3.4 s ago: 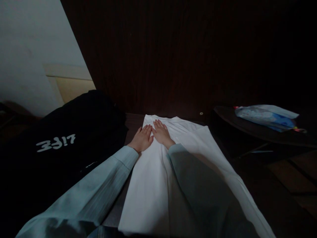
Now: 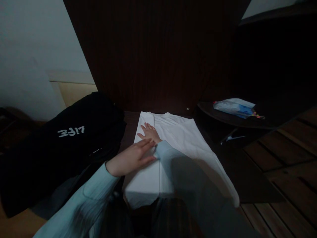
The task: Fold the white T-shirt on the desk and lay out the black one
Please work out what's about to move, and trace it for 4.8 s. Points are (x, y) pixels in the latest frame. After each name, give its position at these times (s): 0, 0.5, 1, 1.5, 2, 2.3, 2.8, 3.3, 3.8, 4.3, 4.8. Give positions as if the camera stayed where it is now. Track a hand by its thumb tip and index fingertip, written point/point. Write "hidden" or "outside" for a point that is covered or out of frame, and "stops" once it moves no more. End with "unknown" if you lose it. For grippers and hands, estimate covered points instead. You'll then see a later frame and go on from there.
white T-shirt: (166, 152) (169, 146) (173, 152) (171, 155) (173, 155) (172, 156) (170, 157) (170, 157) (167, 157) (166, 157) (166, 151)
left hand: (155, 158)/(158, 144) (153, 125)/(155, 122) (160, 136)/(161, 131) (159, 136)/(161, 131) (159, 136)/(161, 131) (159, 136)/(161, 131) (159, 136)/(160, 131) (161, 137)/(164, 134) (160, 140)/(161, 133) (171, 141)/(168, 139) (190, 161)/(192, 156)
right hand: (138, 134)/(141, 126) (142, 132)/(142, 126) (193, 127)/(192, 125) (202, 145)/(209, 148) (230, 191)/(223, 190) (231, 194)/(227, 193) (213, 198)/(211, 195) (196, 193)/(197, 189) (196, 194)/(197, 192) (189, 195)/(191, 196) (195, 132)/(198, 136)

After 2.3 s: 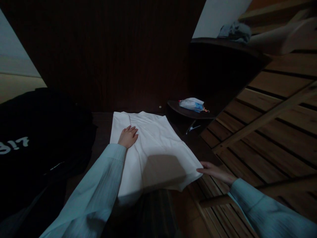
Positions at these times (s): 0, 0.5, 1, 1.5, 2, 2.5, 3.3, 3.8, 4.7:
white T-shirt: (151, 152) (150, 153) (150, 154) (146, 154) (146, 154) (145, 149) (144, 147) (143, 148) (139, 148)
left hand: (137, 135)/(138, 131) (137, 135)/(138, 130) (139, 136)/(141, 132) (139, 139)/(138, 132) (149, 138)/(146, 137) (166, 153)/(168, 148) (170, 158)/(173, 156) (169, 148)/(166, 150) (153, 140)/(154, 137)
right hand: (197, 170)/(194, 170) (186, 178)/(184, 175) (174, 178)/(175, 174) (174, 179)/(175, 177) (169, 182)/(171, 182) (168, 127)/(171, 130) (159, 119)/(161, 120) (156, 120)/(156, 120) (146, 122)/(146, 121)

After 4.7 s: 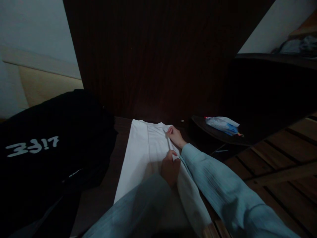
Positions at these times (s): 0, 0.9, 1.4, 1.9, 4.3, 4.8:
white T-shirt: (157, 165) (153, 165) (153, 164) (151, 164) (153, 179) (158, 184)
left hand: (176, 161)/(177, 157) (168, 160)/(168, 150) (166, 159)/(164, 146) (166, 158)/(168, 149) (162, 155)/(163, 146) (160, 152)/(161, 145)
right hand: (167, 135)/(168, 135) (160, 135)/(159, 134) (159, 129)/(161, 131) (157, 126)/(158, 132) unknown

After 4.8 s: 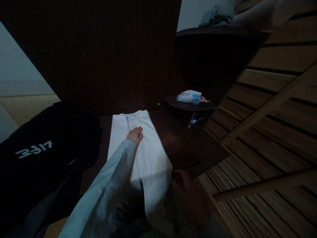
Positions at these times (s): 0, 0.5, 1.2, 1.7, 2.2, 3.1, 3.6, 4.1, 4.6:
white T-shirt: (140, 155) (140, 154) (140, 153) (140, 154) (141, 153) (140, 150) (140, 149) (142, 148) (140, 145)
right hand: (173, 181)/(172, 174) (174, 177)/(171, 183) (162, 146)/(163, 148) (164, 148)/(163, 149) (160, 145)/(163, 145) (152, 149)/(152, 142) (145, 136)/(147, 129) (141, 124)/(145, 124) (133, 119)/(139, 118)

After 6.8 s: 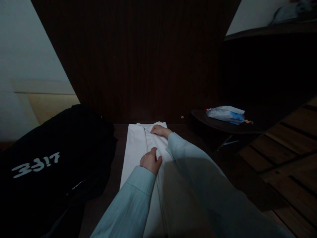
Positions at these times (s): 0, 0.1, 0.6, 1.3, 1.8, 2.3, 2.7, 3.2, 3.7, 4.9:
white T-shirt: (156, 171) (155, 170) (155, 170) (155, 172) (157, 174) (158, 180) (159, 181) (159, 181) (156, 180) (153, 173)
left hand: (158, 158)/(156, 149) (158, 159)/(157, 150) (158, 159)/(157, 154) (158, 159)/(157, 151) (157, 159)/(158, 152) (157, 158)/(160, 150) (157, 158)/(159, 151) (157, 157)/(158, 147) (141, 212)/(141, 189) (153, 232)/(157, 216)
right hand: (152, 134)/(151, 135) (151, 134)/(151, 135) (150, 130)/(152, 131) (149, 127)/(151, 130) (168, 162)/(164, 150) (187, 172)/(191, 176) (204, 213)/(197, 209) (214, 227)/(204, 209) (182, 218)/(181, 192) (142, 132)/(145, 134)

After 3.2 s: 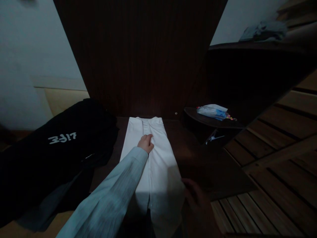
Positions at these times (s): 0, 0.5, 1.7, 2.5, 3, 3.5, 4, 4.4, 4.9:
white T-shirt: (151, 160) (149, 159) (147, 155) (144, 153) (146, 155) stops
left hand: (151, 144)/(153, 136) (135, 178)/(136, 164) (143, 193)/(147, 184) (137, 190)/(139, 190) (139, 192)/(141, 191) (140, 191)/(142, 191) (140, 190)/(144, 190) (138, 188)/(139, 190) (143, 198)/(149, 190)
right hand: (186, 189)/(183, 180) (165, 185)/(167, 168) (140, 124)/(143, 126) (142, 120)/(144, 120) (146, 123)/(147, 122) stops

